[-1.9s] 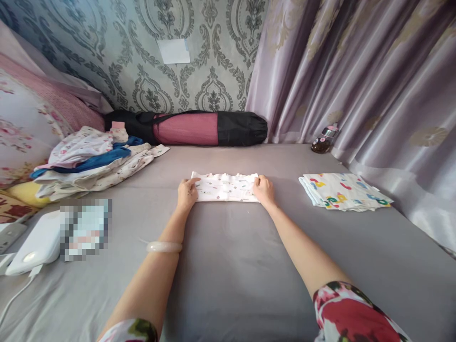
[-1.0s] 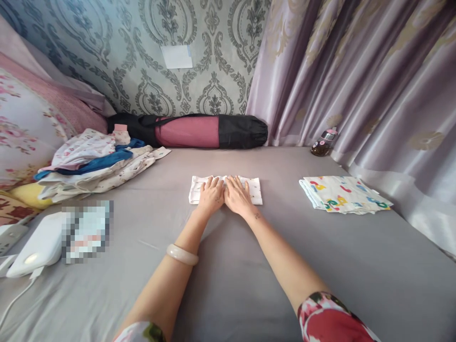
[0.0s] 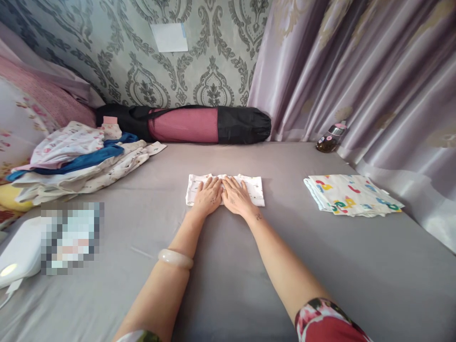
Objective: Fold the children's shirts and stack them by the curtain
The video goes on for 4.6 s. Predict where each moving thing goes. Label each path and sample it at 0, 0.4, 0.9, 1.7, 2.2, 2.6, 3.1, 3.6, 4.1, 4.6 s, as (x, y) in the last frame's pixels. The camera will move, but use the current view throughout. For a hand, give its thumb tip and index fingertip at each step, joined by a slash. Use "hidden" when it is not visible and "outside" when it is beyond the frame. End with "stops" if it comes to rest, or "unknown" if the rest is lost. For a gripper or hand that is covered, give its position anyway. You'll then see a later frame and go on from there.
left hand: (221, 189)/(223, 180) (219, 187)/(219, 179) (220, 189)/(219, 181) (212, 188)/(209, 180) (206, 187)/(199, 179) (198, 185)/(197, 178) (190, 187)/(195, 182) (189, 187)/(194, 182) (187, 188)/(193, 183) (191, 187)/(197, 183)
right hand: (224, 190)/(221, 179) (226, 188)/(225, 177) (227, 189)/(227, 180) (234, 188)/(236, 178) (245, 186)/(253, 179) (244, 186)/(248, 177) (241, 188)/(242, 178) (225, 186)/(227, 176) (226, 186)/(226, 178) (213, 186)/(216, 177)

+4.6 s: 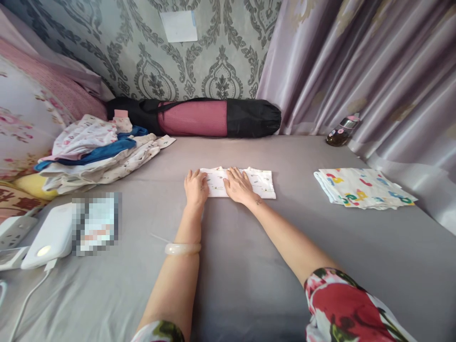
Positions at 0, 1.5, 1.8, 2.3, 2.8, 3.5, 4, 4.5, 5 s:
left hand: (203, 179)/(208, 175) (187, 170)/(189, 165) (181, 168)/(184, 166) (189, 165)/(191, 163) (222, 180)/(225, 172) (232, 182)/(232, 173) (234, 183)/(235, 176) (231, 183)/(230, 174) (226, 178)/(225, 170)
right hand: (225, 179)/(226, 170) (202, 180)/(207, 170) (198, 180)/(203, 170) (198, 180)/(201, 171) (226, 182)/(224, 172) (237, 182)/(236, 171) (238, 183)/(237, 173) (245, 181)/(246, 171) (253, 177)/(257, 168)

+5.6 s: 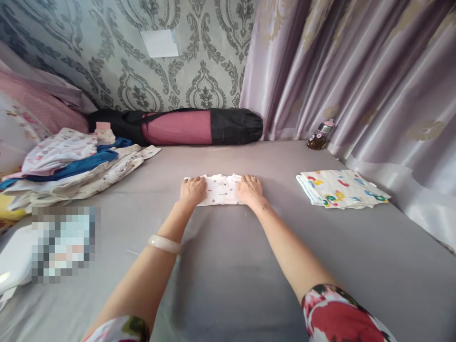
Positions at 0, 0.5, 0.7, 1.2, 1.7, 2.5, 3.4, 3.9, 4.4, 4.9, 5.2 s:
left hand: (204, 184)/(205, 181) (199, 183)/(201, 176) (199, 183)/(201, 178) (199, 183)/(199, 179) (194, 176)/(196, 172) (189, 185)/(198, 183) (196, 200)/(204, 196) (222, 199)/(220, 187) (221, 199)/(222, 187) (219, 195)/(218, 186) (219, 194)/(219, 185)
right hand: (239, 183)/(242, 179) (245, 185)/(242, 179) (245, 185)/(243, 180) (245, 185)/(244, 181) (247, 176)/(246, 172) (258, 185)/(249, 183) (249, 198)/(239, 198) (227, 199)/(223, 185) (227, 196)/(223, 185) stops

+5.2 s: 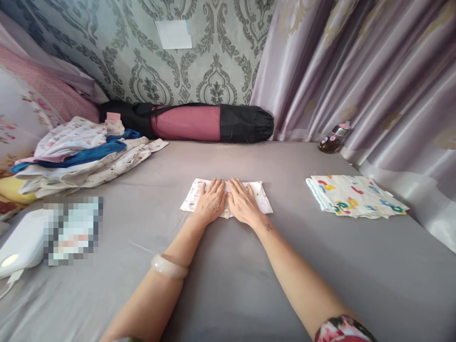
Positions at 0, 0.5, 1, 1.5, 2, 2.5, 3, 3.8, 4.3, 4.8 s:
left hand: (225, 193)/(225, 183) (229, 196)/(229, 185) (223, 191)/(219, 181) (222, 191)/(217, 182) (216, 189)/(211, 181) (211, 185)/(206, 177) (209, 188)/(201, 180) (216, 190)/(213, 182) (212, 188)/(208, 182) (198, 187)/(194, 179)
right hand: (231, 194)/(229, 182) (233, 195)/(232, 184) (236, 194)/(236, 182) (236, 194)/(236, 183) (240, 192)/(242, 183) (247, 189)/(252, 179) (249, 190)/(255, 182) (240, 191)/(243, 182) (246, 189)/(253, 181) (237, 192)/(239, 181)

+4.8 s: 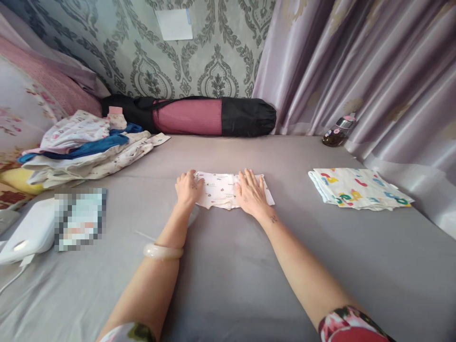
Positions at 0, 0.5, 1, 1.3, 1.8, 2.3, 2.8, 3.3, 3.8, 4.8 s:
left hand: (200, 180)/(196, 172) (192, 175)/(193, 171) (185, 174)/(188, 169) (186, 174)/(189, 169) (187, 174)/(190, 169) (185, 173)/(189, 169) (187, 172)/(192, 168) (227, 185)/(228, 177) (228, 190)/(228, 180) (230, 190)/(232, 179)
right hand: (239, 184)/(241, 174) (236, 186)/(238, 177) (219, 186)/(221, 176) (217, 185)/(219, 176) (208, 185)/(212, 175) (194, 183)/(200, 172) (194, 182)/(199, 172) (233, 185)/(233, 174) (232, 187)/(232, 176) (234, 189)/(233, 176)

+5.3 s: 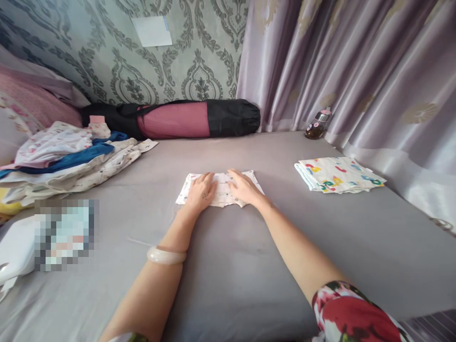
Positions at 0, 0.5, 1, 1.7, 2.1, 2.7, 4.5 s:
white children's shirt with small prints: (220, 189) (220, 189) (222, 189) (221, 189) (255, 184) (331, 176) (342, 173)
left hand: (215, 183)/(216, 175) (185, 181)/(183, 183) (189, 179)/(187, 186) (196, 181)/(191, 185) (230, 172)/(224, 176) (302, 167)/(295, 171) (313, 171)/(307, 170)
right hand: (230, 181)/(226, 171) (260, 175)/(258, 180) (254, 175)/(258, 185) (251, 182)/(253, 184) (279, 174)/(279, 176) (356, 163)/(354, 166) (378, 161)/(371, 161)

